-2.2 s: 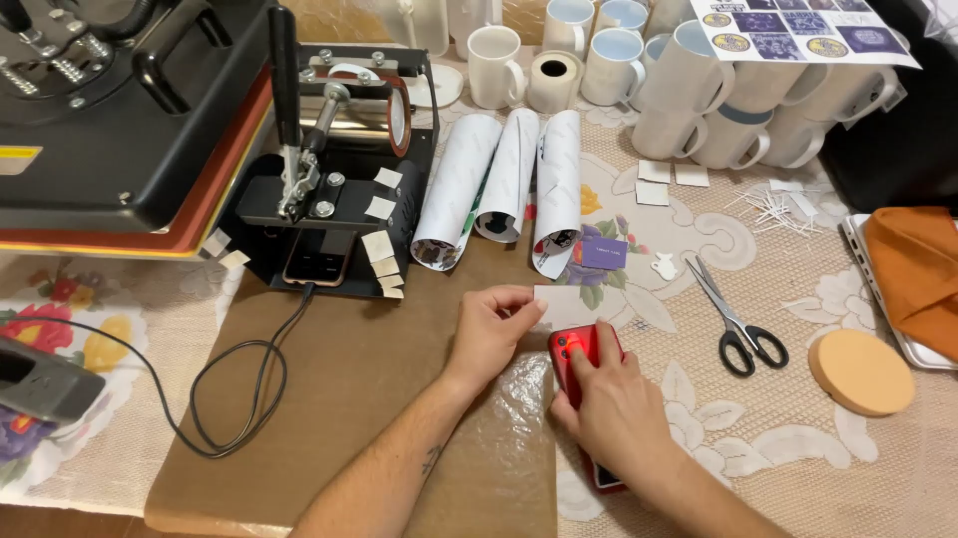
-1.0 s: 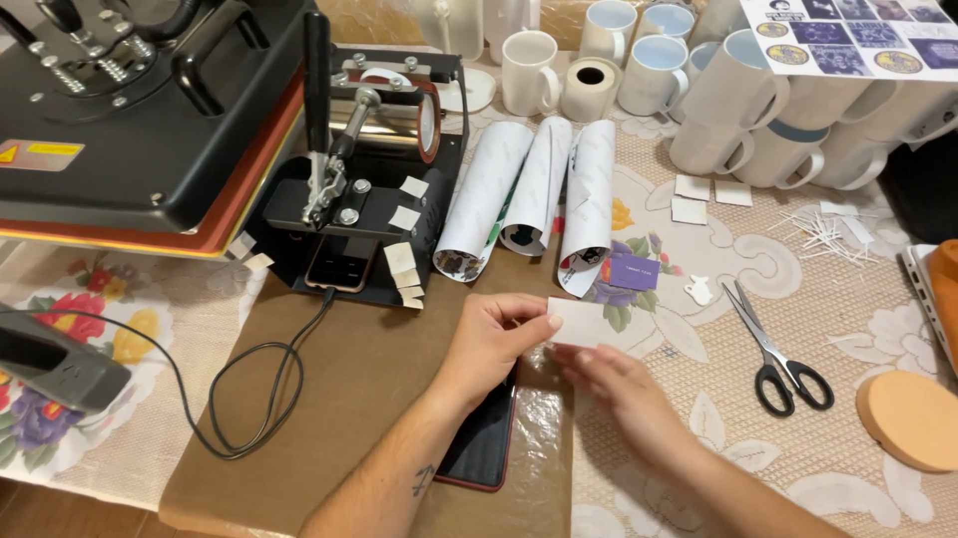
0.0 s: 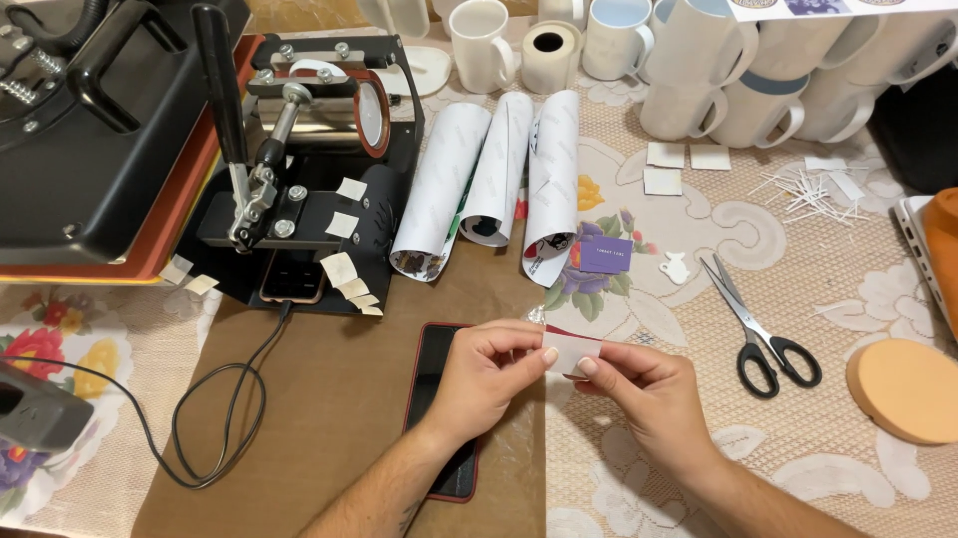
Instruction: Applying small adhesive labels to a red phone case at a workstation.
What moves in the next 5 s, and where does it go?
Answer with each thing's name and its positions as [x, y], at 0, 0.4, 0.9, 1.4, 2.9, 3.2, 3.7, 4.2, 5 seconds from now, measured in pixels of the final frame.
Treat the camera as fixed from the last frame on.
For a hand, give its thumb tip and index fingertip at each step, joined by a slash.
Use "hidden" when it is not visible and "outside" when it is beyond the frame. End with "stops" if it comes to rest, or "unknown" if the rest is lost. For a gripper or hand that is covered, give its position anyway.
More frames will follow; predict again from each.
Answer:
small white card with red-printed paper: [570, 353] [571, 353] [570, 354] [570, 353] [570, 353] [589, 391] [588, 400] [563, 344] [537, 321]
left hand: [555, 353]/[556, 350] [553, 353]/[555, 353] [554, 353]/[555, 353] [553, 354]/[554, 353] [553, 359]/[533, 307] [548, 406]/[554, 391] [560, 406]/[574, 391] [563, 356]/[568, 336] [545, 318]/[540, 309]
right hand: [585, 368]/[578, 346] [585, 368]/[576, 348] [583, 367]/[573, 353] [582, 366]/[573, 356] [584, 362]/[575, 346] [626, 390]/[609, 387] [614, 406]/[605, 383] [581, 355]/[576, 354] [366, 183]/[392, 177]

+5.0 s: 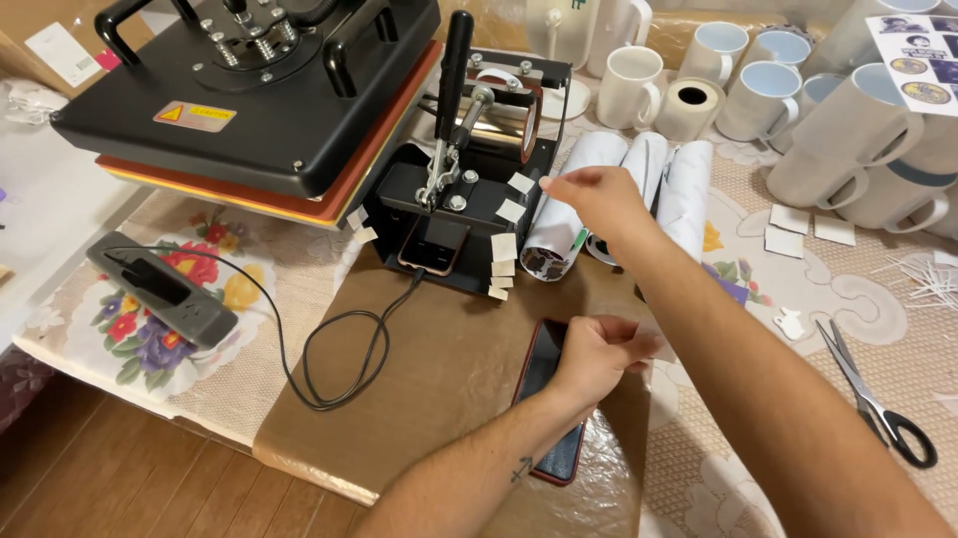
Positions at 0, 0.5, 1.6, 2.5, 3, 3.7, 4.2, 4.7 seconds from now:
small white card with red-printed paper: [651, 344] [650, 342] [646, 326] [637, 318] [643, 322] [652, 329] [656, 333] [657, 335]
small piece of beige tape: [521, 182] [519, 182] [693, 316] [669, 313] [670, 315] hidden hidden hidden
left hand: [663, 342]/[654, 333] [663, 348]/[657, 341] [652, 330]/[645, 325] [642, 320]/[634, 317] [654, 325]/[643, 320] [653, 331]/[656, 328] [663, 341]/[668, 323] [670, 347]/[667, 330]
right hand: [541, 185]/[555, 185] [529, 181]/[539, 183] [693, 319]/[692, 321] [664, 311]/[665, 318] [661, 311]/[659, 311] [679, 335]/[691, 324] [683, 342]/[674, 330] [675, 339]/[669, 333]

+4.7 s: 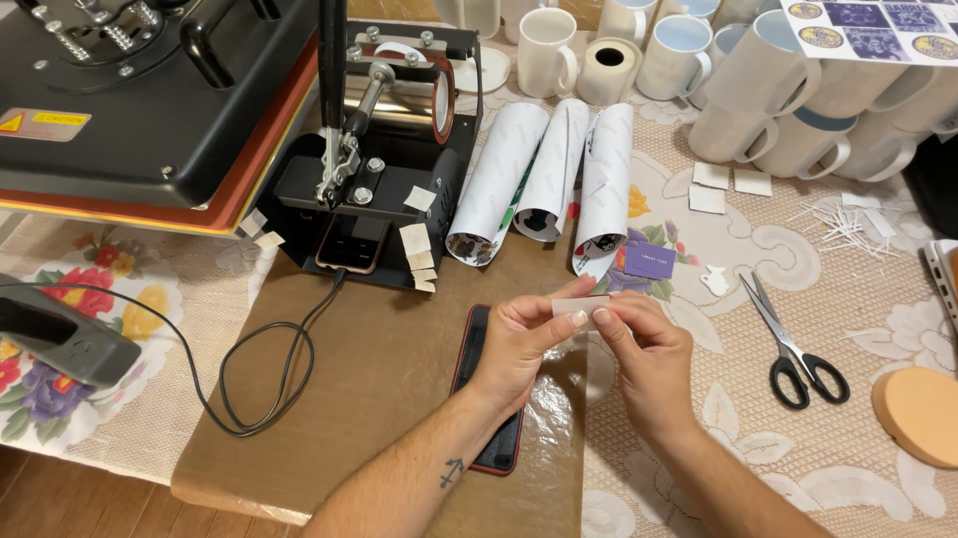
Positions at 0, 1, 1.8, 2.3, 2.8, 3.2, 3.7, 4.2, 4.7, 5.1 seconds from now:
small white card with red-printed paper: [579, 311] [565, 300] [571, 308] [579, 307] [577, 316] [573, 315] [602, 341] [617, 351] [617, 362] [617, 361]
small piece of beige tape: [419, 197] [419, 197] [414, 196] [582, 282] [585, 302] [577, 270] [643, 309] [659, 324] [644, 307] [641, 309]
left hand: [591, 323]/[588, 305] [576, 299]/[574, 286] [585, 310]/[580, 301] [588, 315]/[585, 307] [587, 326]/[586, 309] [587, 324]/[587, 303] [591, 351]/[598, 342] [608, 362]/[602, 360] [610, 384]/[610, 372] [611, 386]/[610, 372]
right hand: [598, 313]/[592, 307] [595, 284]/[593, 286] [429, 192]/[435, 195] [590, 289]/[587, 280] [586, 309]/[594, 299] [589, 314]/[589, 270] [645, 328]/[664, 285] [645, 354]/[674, 327] [634, 361]/[645, 315] [620, 376]/[640, 320]

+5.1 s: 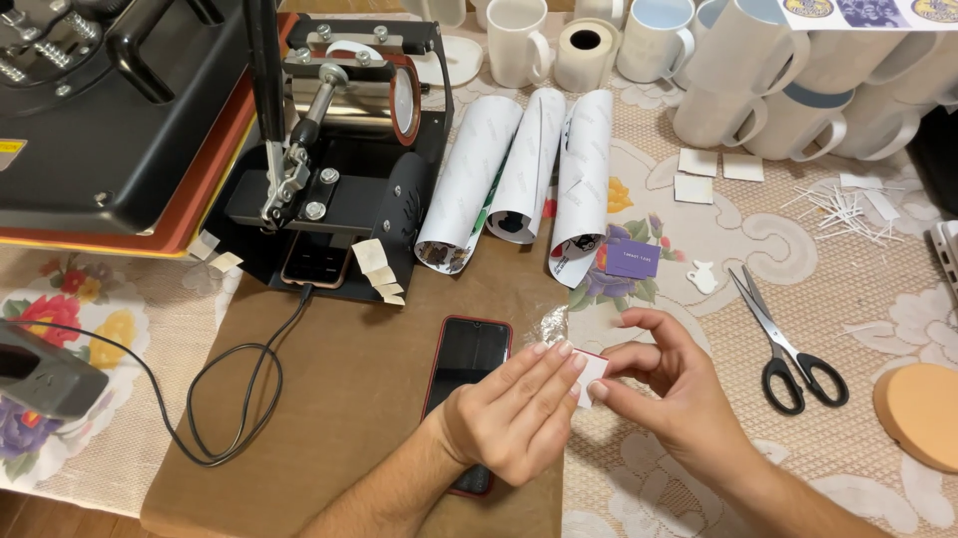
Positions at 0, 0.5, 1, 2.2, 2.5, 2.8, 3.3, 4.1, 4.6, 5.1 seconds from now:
small white card with red-printed paper: [585, 378] [585, 379] [591, 388] [590, 387] [582, 381] [586, 372] [589, 365] [577, 361] [567, 347] [569, 351]
small piece of beige tape: [611, 320] [618, 302] [614, 301] [601, 322] [602, 321] [623, 313] [633, 307] [646, 322] [627, 305] [631, 300]
left hand: [570, 413]/[574, 394] [576, 396]/[572, 384] [593, 399]/[579, 392] [598, 398]/[585, 369] [595, 390]/[581, 368] [598, 392]/[590, 364] [559, 347]/[591, 354] [570, 360]/[584, 363] [566, 349]/[569, 354] [567, 354]/[568, 362]
right hand: [593, 391]/[613, 328] [610, 369]/[630, 306] [611, 377]/[629, 311] [607, 399]/[614, 330] [602, 387]/[615, 328] [607, 380]/[628, 317] [609, 377]/[641, 312] [634, 356]/[653, 323] [599, 364]/[637, 312] [601, 365]/[640, 309]

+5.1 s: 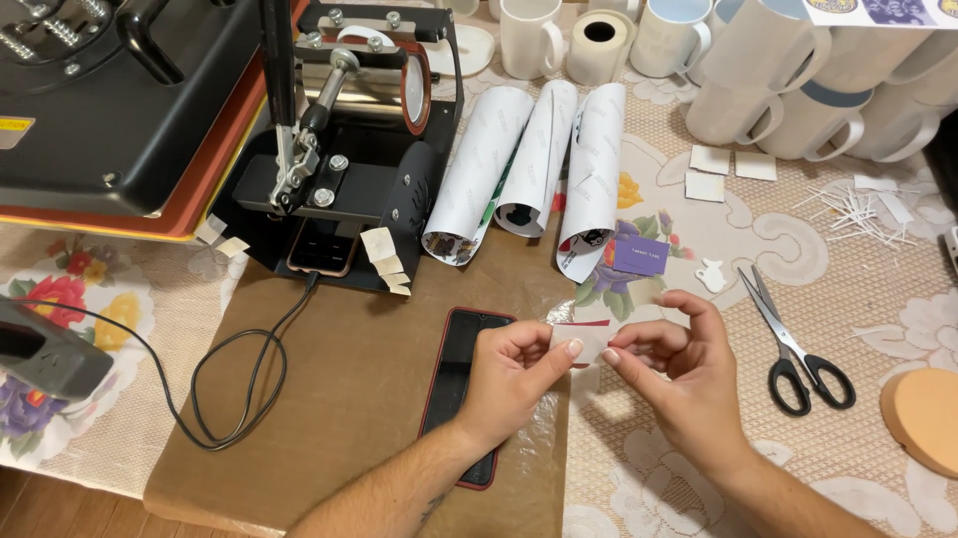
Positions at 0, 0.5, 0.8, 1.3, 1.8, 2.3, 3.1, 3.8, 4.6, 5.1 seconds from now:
small white card with red-printed paper: [579, 344] [582, 348] [584, 349] [583, 347] [582, 344] [586, 345] [560, 326] [559, 324] [568, 328] [569, 327]
small piece of beige tape: [644, 294] [633, 296] [634, 303] [630, 314] [635, 309] [639, 291] [617, 345] [586, 325] [590, 321] hidden
left hand: [578, 347]/[578, 355] [584, 351]/[582, 359] [585, 351]/[581, 362] [583, 349]/[589, 349] [581, 347]/[587, 346] [588, 350]/[594, 347] [562, 332]/[565, 332] [561, 332]/[562, 331] [571, 340]/[570, 335] [566, 335]/[571, 331]
right hand: [611, 359]/[653, 304] [611, 360]/[644, 304] [611, 356]/[645, 311] [611, 355]/[646, 318] [607, 355]/[652, 305] [610, 353]/[646, 304] [621, 349]/[620, 348] [589, 330]/[592, 330] [585, 326]/[580, 313] [592, 331]/[588, 323]

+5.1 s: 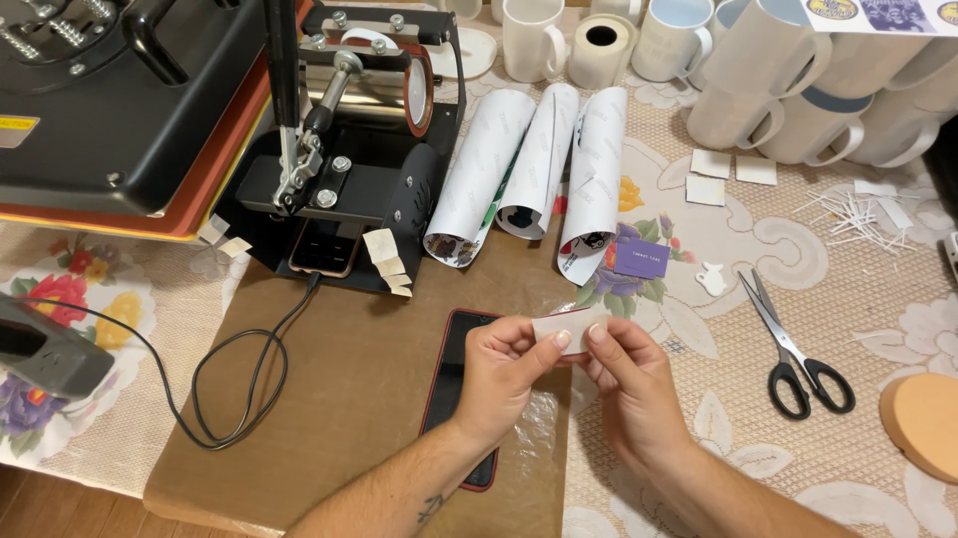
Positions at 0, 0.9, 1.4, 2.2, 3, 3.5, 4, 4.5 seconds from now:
small white card with red-printed paper: [569, 330] [569, 340] [577, 346] [560, 335] [526, 324] [558, 325] [564, 335] [564, 334]
longer strip of beige tape: [382, 248] [382, 248] [382, 248] [382, 248] [382, 247] [536, 282] [575, 327] [572, 328]
left hand: [565, 338]/[570, 334] [573, 352]/[580, 333] [580, 351]/[586, 352] [562, 337]/[571, 334] [565, 328]/[565, 338] [564, 322]/[563, 321] [574, 337]/[575, 329] [571, 332]/[571, 323]
right hand: [592, 334]/[588, 326] [598, 346]/[596, 338] [595, 353]/[590, 338] [571, 357]/[570, 364] [384, 241]/[396, 240] [543, 283]/[542, 279] [580, 327]/[584, 322] [578, 329]/[588, 326]

